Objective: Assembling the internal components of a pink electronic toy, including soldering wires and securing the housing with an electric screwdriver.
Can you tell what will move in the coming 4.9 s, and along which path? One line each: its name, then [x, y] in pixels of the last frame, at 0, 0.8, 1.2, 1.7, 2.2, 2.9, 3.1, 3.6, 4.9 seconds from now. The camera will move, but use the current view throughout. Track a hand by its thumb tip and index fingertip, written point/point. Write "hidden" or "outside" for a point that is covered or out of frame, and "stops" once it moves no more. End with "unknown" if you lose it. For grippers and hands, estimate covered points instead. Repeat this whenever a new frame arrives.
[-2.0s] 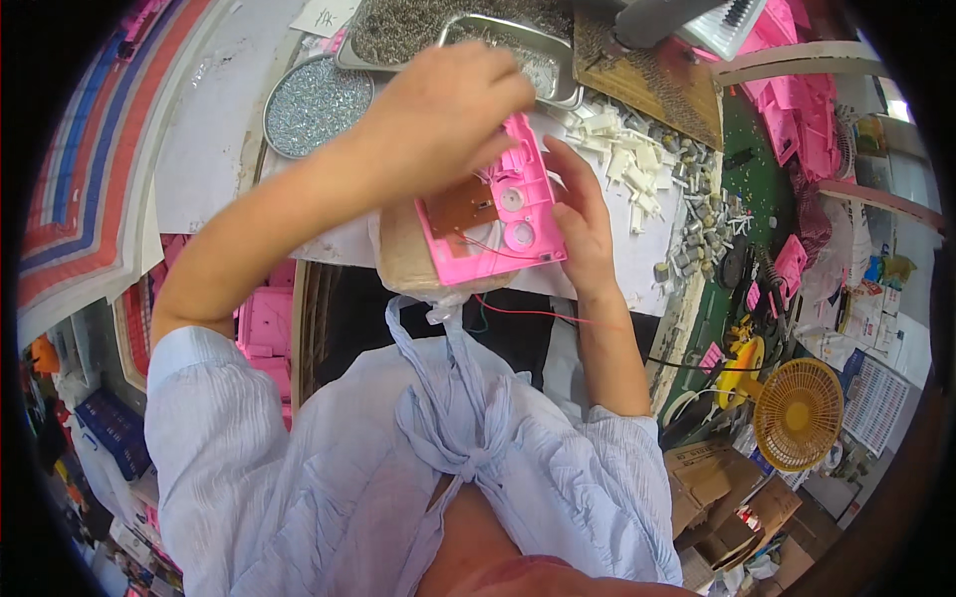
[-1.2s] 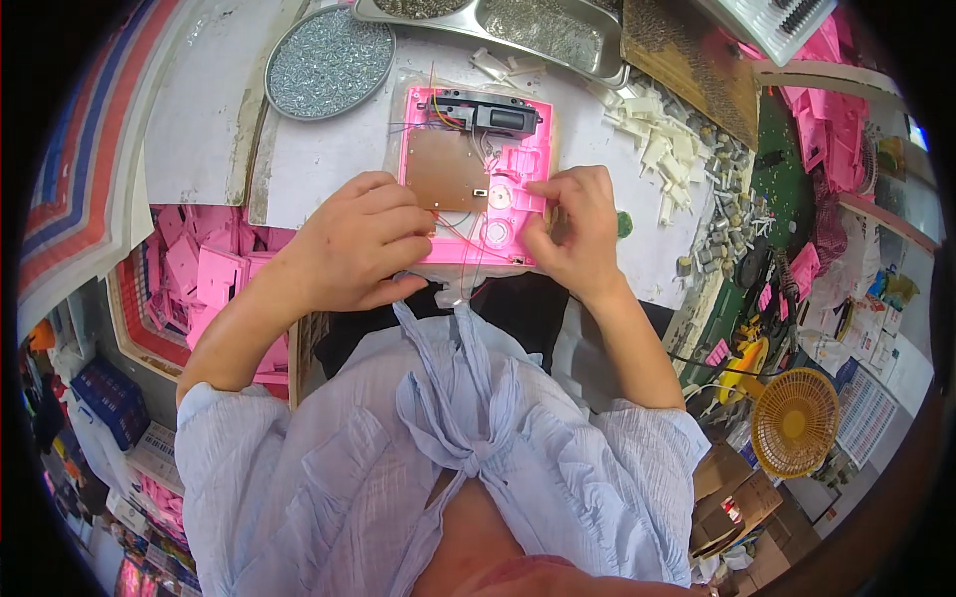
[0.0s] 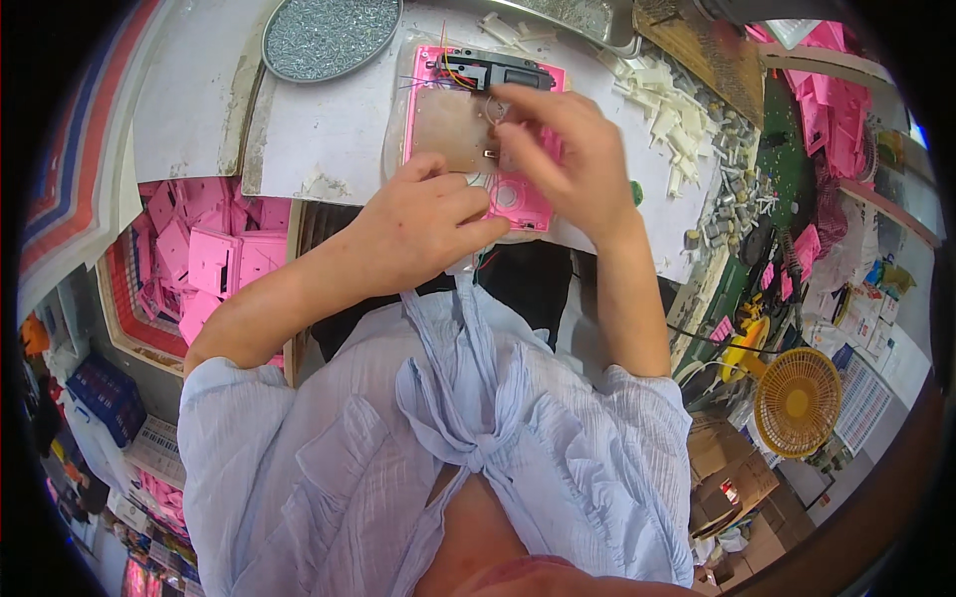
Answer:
left hand: [465, 245]/[494, 227] [417, 284]/[410, 273] [413, 244]/[408, 227] [406, 251]/[406, 233] [406, 248]/[405, 230] [403, 238]/[410, 219] [401, 238]/[410, 218] [402, 240]/[411, 219] [554, 11]/[557, 2]
right hand: [504, 133]/[501, 110] [424, 239]/[429, 215] [524, 194]/[531, 167] unknown

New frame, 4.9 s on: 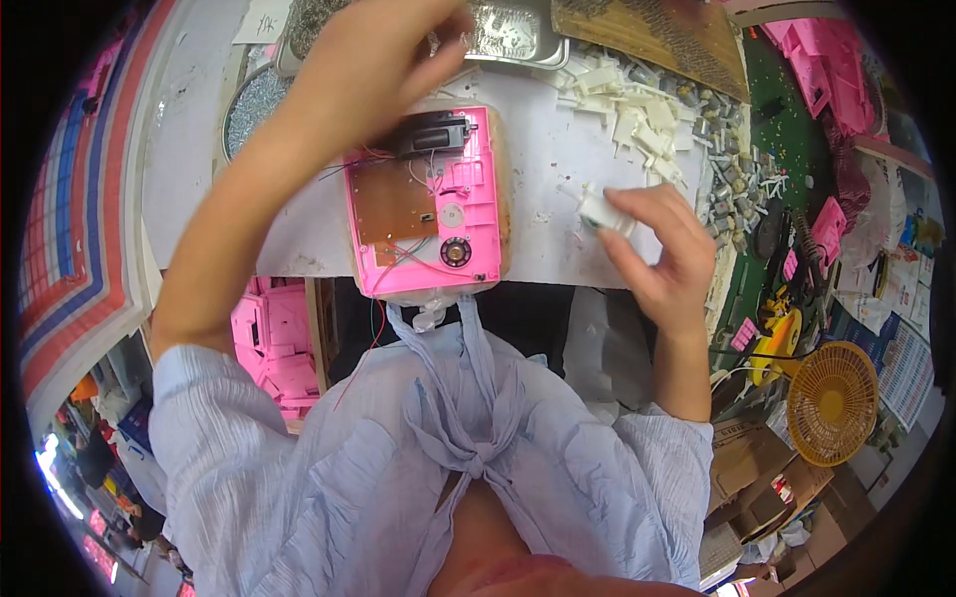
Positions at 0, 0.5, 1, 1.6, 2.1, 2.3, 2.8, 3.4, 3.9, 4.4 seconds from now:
white plastic lever: [605, 212] [469, 278] [477, 220] [458, 217] stops
small gray motor: hidden hidden hidden hidden hidden hidden [580, 210] [648, 257] [649, 265] [613, 216]
left hand: [449, 48]/[451, 35] [426, 265]/[447, 268] [412, 256]/[417, 234] [418, 246]/[420, 232] [401, 249]/[403, 236] [406, 247]/[408, 234] [573, 214]/[567, 194] [655, 58]/[643, 44] [663, 50]/[648, 41] [679, 93]/[671, 79]
right hand: [600, 231]/[613, 199] [498, 285]/[484, 261] [509, 234]/[496, 205] [489, 230]/[474, 201] [641, 150]/[643, 131] [696, 129]/[705, 135] [574, 236]/[586, 213] [635, 285]/[641, 227] [634, 291]/[648, 235] [616, 236]/[616, 201]

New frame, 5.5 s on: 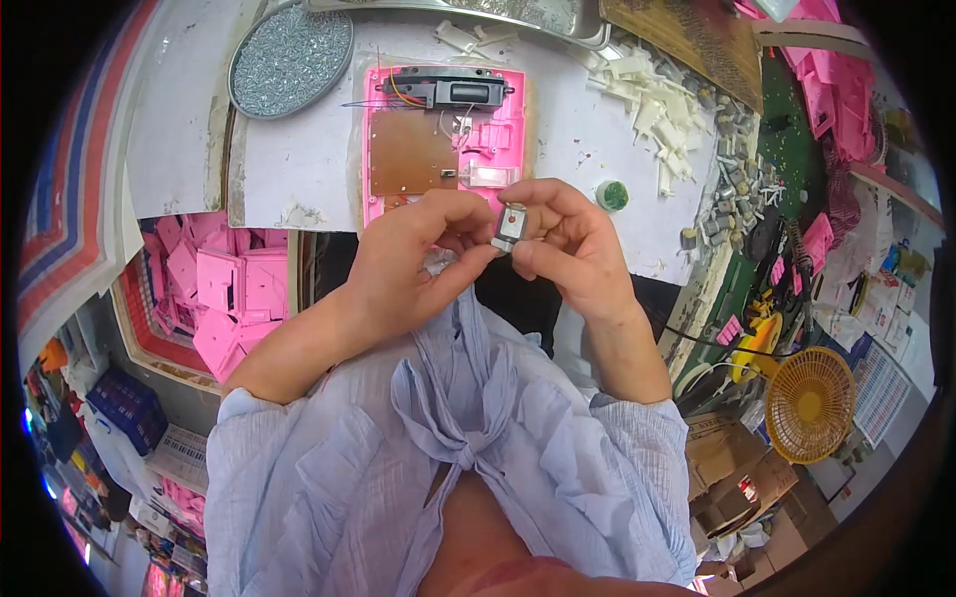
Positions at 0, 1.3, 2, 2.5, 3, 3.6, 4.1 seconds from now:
small gray motor: [511, 224] [507, 206] [500, 136] [497, 133] hidden hidden hidden
left hand: [485, 254]/[489, 214] [442, 174]/[426, 142] [444, 214]/[463, 187] [400, 163]/[395, 157] [394, 163]/[392, 149] [380, 151]/[381, 138] [447, 154]/[460, 110]
right hand: [512, 255]/[500, 195] [522, 220]/[522, 200] [509, 155]/[517, 124] [500, 137]/[504, 111] [415, 102]/[407, 90] [422, 131]/[411, 119] [476, 144]/[482, 128]

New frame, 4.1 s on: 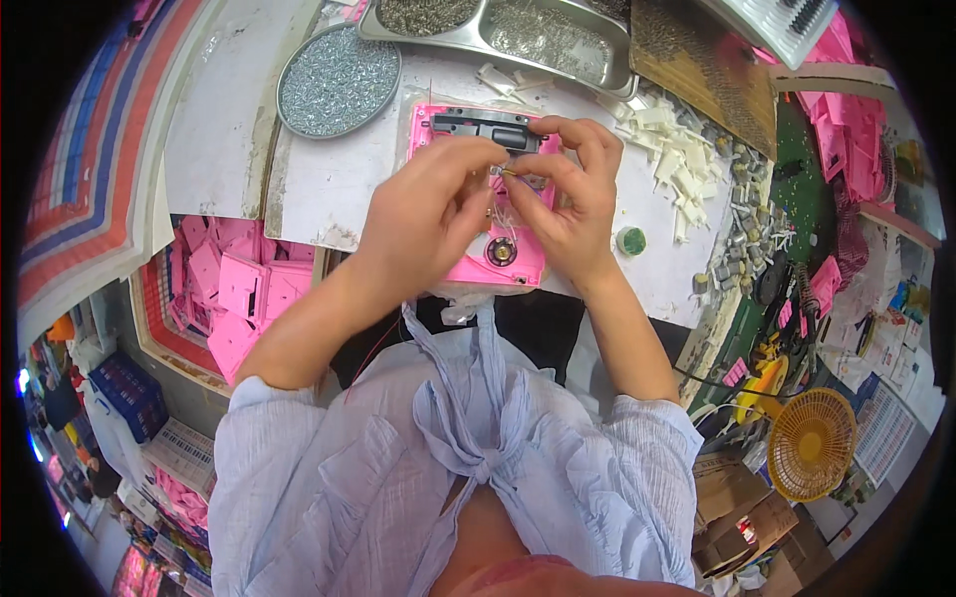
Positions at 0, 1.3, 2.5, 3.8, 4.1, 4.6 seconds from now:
black soldering iron: hidden [808, 312] [622, 281] [628, 281] stops
left hand: [483, 194]/[498, 154] [502, 186]/[510, 172] [515, 193]/[514, 182] stops
right hand: [509, 185]/[516, 171] [819, 331]/[815, 320] [588, 271]/[618, 254] [599, 274]/[630, 259] stops

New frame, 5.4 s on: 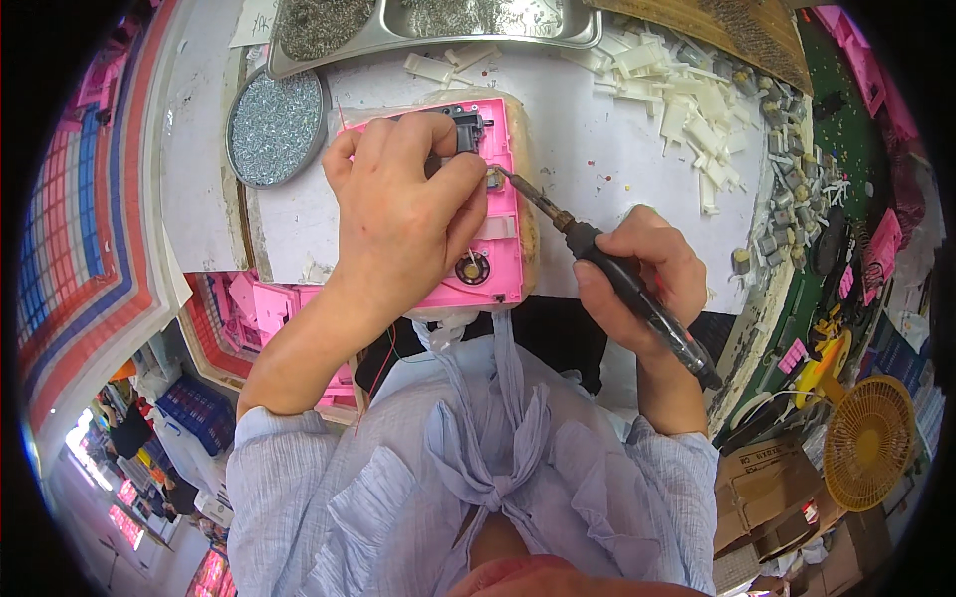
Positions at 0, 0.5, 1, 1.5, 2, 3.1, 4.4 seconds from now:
black soldering iron: [612, 270] [606, 267] [609, 277] [626, 282] [635, 279] [621, 237] [465, 163]
left hand: [472, 190]/[475, 170] [472, 190]/[479, 171] [473, 188]/[478, 173] [473, 187]/[476, 173] [447, 193]/[442, 143] [349, 176]/[342, 152] [365, 183]/[356, 136]
right hand: [572, 264]/[603, 239] [570, 264]/[598, 239] [576, 268]/[604, 254] [591, 271]/[628, 260] [605, 271]/[640, 258] [585, 238]/[626, 215] [427, 152]/[384, 83]

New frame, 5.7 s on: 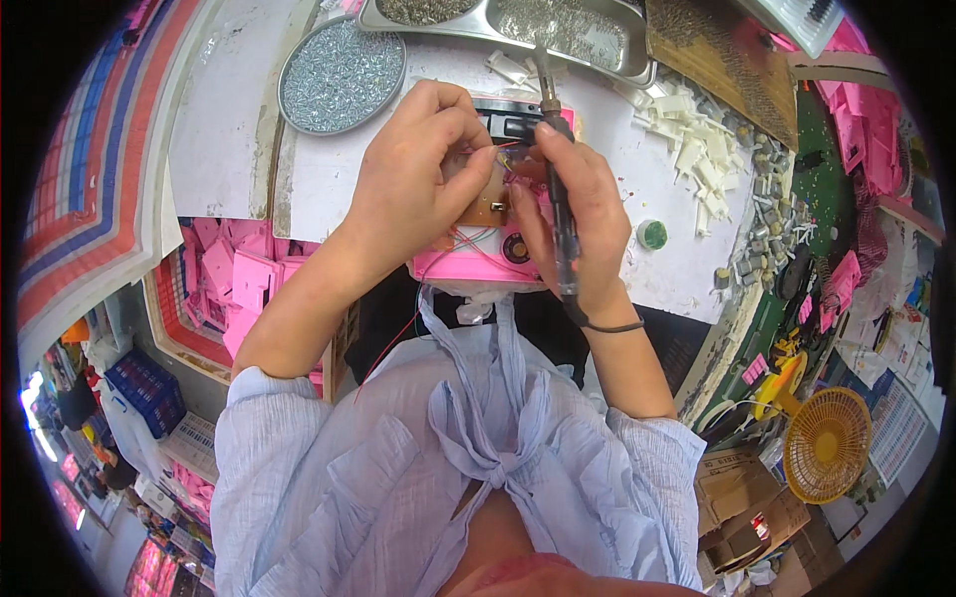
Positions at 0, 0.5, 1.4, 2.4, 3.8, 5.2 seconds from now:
black soldering iron: [559, 179] [623, 251] [592, 244] [600, 244] [596, 235] [646, 256]
right hand: [509, 195]/[537, 129] [598, 238]/[622, 210] [563, 235]/[581, 208] [574, 236]/[593, 206] [569, 223]/[581, 198] [625, 243]/[646, 223]

